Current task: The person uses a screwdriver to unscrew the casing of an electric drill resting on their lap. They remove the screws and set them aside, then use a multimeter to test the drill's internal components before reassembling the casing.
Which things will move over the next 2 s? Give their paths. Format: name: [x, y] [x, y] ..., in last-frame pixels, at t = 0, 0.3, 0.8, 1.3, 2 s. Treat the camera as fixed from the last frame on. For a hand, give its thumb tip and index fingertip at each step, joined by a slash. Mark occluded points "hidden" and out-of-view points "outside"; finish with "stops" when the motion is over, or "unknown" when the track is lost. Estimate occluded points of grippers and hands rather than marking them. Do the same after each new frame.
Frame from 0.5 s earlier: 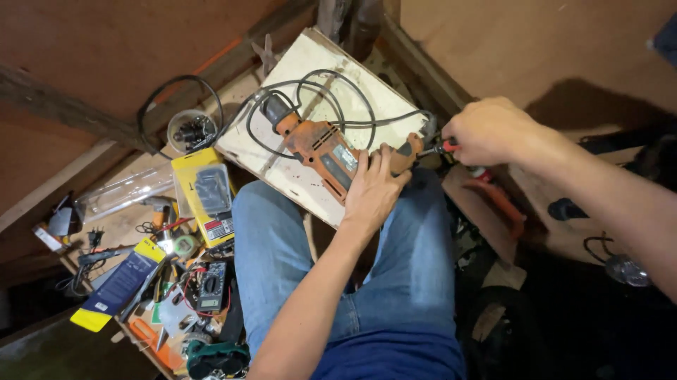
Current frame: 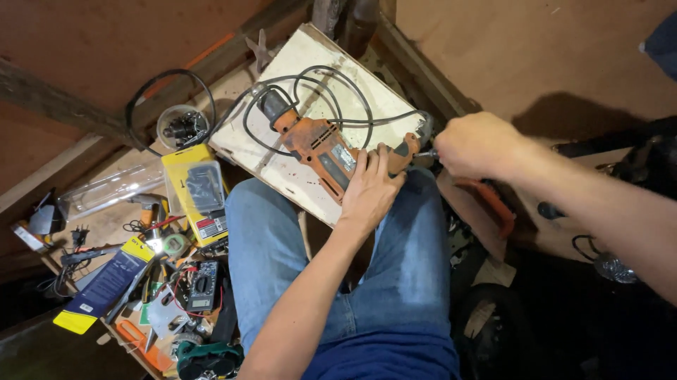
red and black screwdriver: [442, 154] [434, 148] [443, 150] [451, 150] [456, 134]
right hand: [446, 158]/[455, 162] [432, 153]/[440, 145] [444, 146]/[448, 142] [450, 129]/[467, 150] [437, 145]/[460, 138]

